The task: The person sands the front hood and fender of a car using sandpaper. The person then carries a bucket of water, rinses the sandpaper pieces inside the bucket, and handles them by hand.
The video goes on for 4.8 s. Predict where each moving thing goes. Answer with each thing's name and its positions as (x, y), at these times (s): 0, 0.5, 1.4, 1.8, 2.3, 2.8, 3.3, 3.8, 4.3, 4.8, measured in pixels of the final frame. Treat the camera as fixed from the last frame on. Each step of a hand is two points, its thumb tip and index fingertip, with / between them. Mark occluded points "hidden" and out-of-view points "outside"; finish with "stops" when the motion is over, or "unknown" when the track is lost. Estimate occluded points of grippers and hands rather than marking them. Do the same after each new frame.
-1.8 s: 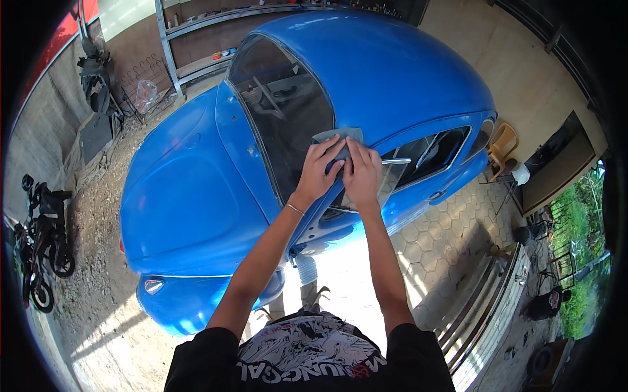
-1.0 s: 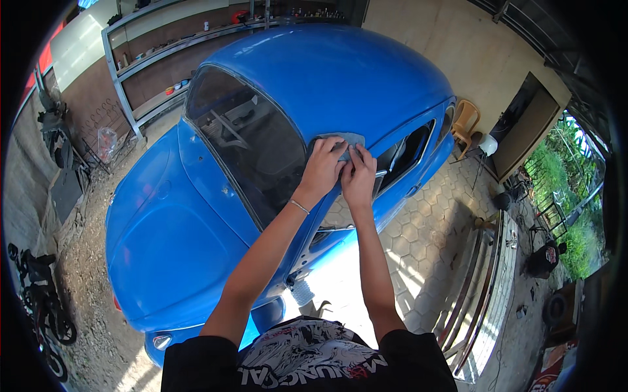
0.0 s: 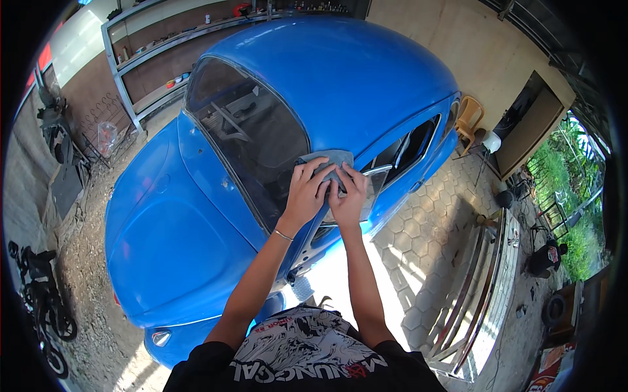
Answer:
grey sandpaper sheet: (330, 166) (324, 178) (287, 241) (317, 196) (267, 230) (287, 236) (267, 267) (290, 269) (349, 277) (297, 279)
left hand: (327, 183)/(335, 166) (321, 203)/(322, 177) (271, 253)/(259, 232) unknown
right hand: (336, 181)/(338, 168) (330, 198)/(325, 177) (290, 249)/(287, 230) (309, 204)/(330, 189) (268, 230)/(269, 213) (292, 241)/(284, 225) (274, 277)/(261, 267) (296, 281)/(282, 271) (357, 275)/(352, 265) (307, 274)/(301, 262)

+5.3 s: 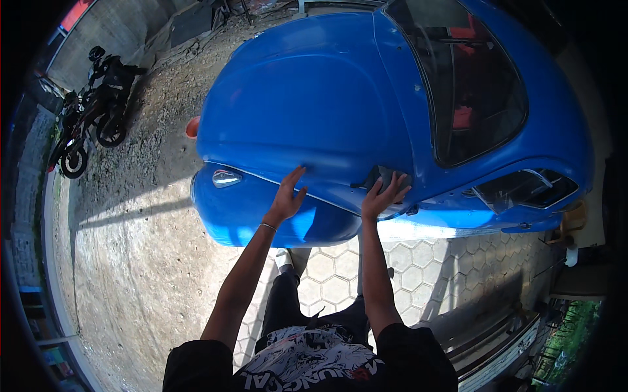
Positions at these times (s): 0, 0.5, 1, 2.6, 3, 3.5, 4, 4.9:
grey sandpaper sheet: (384, 181) (316, 188) (280, 223) (254, 194) (237, 187) (230, 185) (230, 186) (265, 191)
left hand: (305, 188)/(304, 168) (240, 207)/(235, 193) (257, 234)/(257, 220) (228, 188)/(233, 179) (233, 183)/(236, 177) (226, 180)/(230, 175) (220, 168)/(228, 169) (231, 166)/(237, 181)
right hand: (376, 179)/(388, 169) (312, 200)/(305, 195) (274, 227)/(282, 213) (247, 198)/(251, 187) (238, 186)/(240, 173) (233, 183)/(235, 174) (231, 191)/(232, 183) (267, 191)/(273, 186)

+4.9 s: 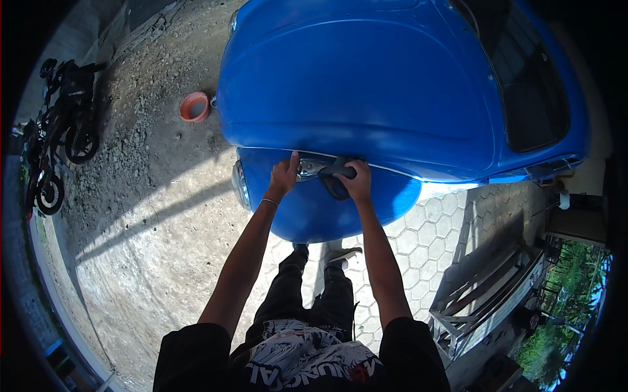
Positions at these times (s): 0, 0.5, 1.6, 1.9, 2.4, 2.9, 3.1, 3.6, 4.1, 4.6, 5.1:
grey sandpaper sheet: (339, 174) (350, 177) (387, 190) (391, 185) (329, 173) (385, 202) (383, 195) (407, 182) (392, 191) (402, 178) (397, 199)
left hand: (294, 152)/(296, 167) (298, 168)/(299, 160) (375, 200)/(390, 188) (379, 202)/(390, 189) (322, 195)/(328, 175) (370, 219)/(383, 206) (371, 208)/(383, 198) (403, 195)/(407, 184) (382, 211)/(391, 198) (400, 192)/(403, 182) (389, 214)/(399, 204)
right hand: (340, 174)/(350, 167) (352, 173)/(362, 168) (394, 188)/(393, 179) (390, 191)/(391, 181) (331, 182)/(327, 169) (379, 212)/(384, 204) (370, 203)/(382, 198) (398, 190)/(403, 184) (380, 204)/(390, 193) (393, 184)/(401, 178) (382, 204)/(392, 199)

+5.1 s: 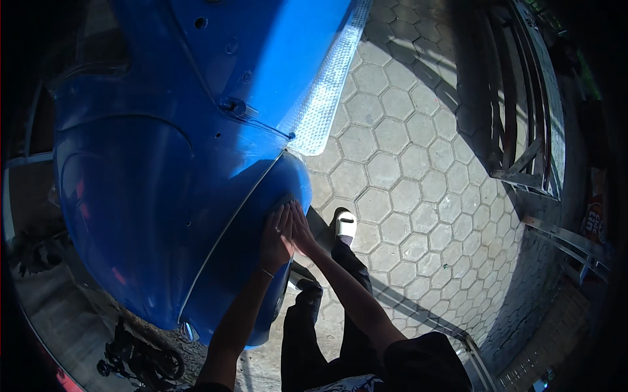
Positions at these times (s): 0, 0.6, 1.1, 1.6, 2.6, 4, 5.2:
grey sandpaper sheet: (286, 205) (300, 176) (239, 264) (228, 309) (269, 271) (228, 319) (201, 313)
left hand: (293, 233)/(290, 210) (302, 194)/(301, 178) (255, 292)/(239, 276) (256, 318)/(232, 312) (303, 279)/(277, 272) (250, 316)/(238, 318) (212, 314)/(203, 313)
right hand: (283, 227)/(285, 208) (297, 188)/(296, 174) (247, 283)/(239, 263) (239, 319)/(224, 312) (286, 270)/(268, 272) (236, 324)/(226, 324) (203, 314)/(197, 309)

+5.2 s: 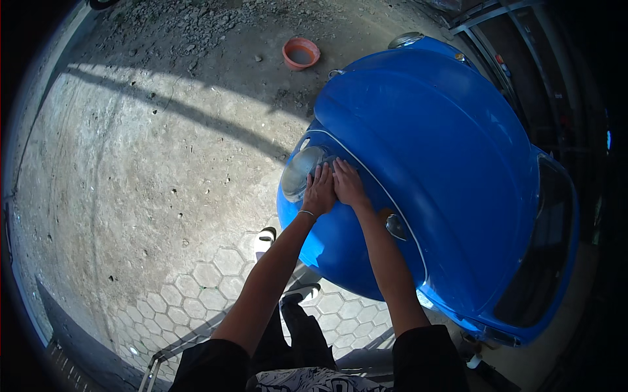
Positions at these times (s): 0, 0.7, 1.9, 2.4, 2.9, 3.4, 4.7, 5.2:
grey sandpaper sheet: (331, 166) (330, 159) (318, 153) (321, 157) (359, 190) (320, 153) (378, 247) (338, 234)
left hand: (333, 190)/(329, 167) (338, 174)/(336, 156) (317, 160)/(318, 152) (315, 163)/(319, 156) (353, 208)/(359, 188) (317, 162)/(316, 151) (367, 260)/(384, 243) (319, 252)/(333, 234)
right hand: (334, 174)/(335, 161) (336, 167)/(336, 165) (318, 163)/(316, 152) (324, 167)/(322, 158) (363, 209)/(364, 192) (320, 160)/(317, 155) (373, 264)/(380, 253) (326, 251)/(332, 241)

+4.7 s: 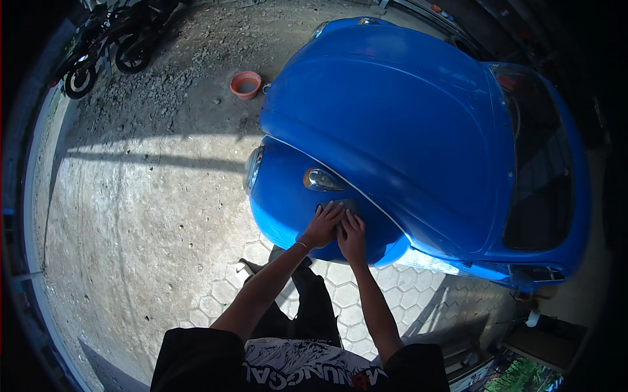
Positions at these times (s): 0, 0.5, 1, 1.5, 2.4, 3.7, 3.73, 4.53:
grey sandpaper sheet: (339, 211) (297, 209) (341, 242) (290, 221) (320, 225) (267, 156) (269, 158) (323, 236)
left hand: (336, 228)/(345, 206) (290, 231)/(294, 211) (334, 263)/(344, 245) (275, 244)/(288, 226) (308, 236)/(318, 229) (267, 172)/(267, 159) (267, 177)/(268, 165) (311, 247)/(320, 241)
right hand: (339, 229)/(341, 215) (291, 227)/(293, 217) (339, 254)/(343, 251) (289, 236)/(289, 223) (317, 231)/(328, 223) (271, 164)/(273, 150) (270, 170)/(272, 156) (313, 241)/(328, 238)

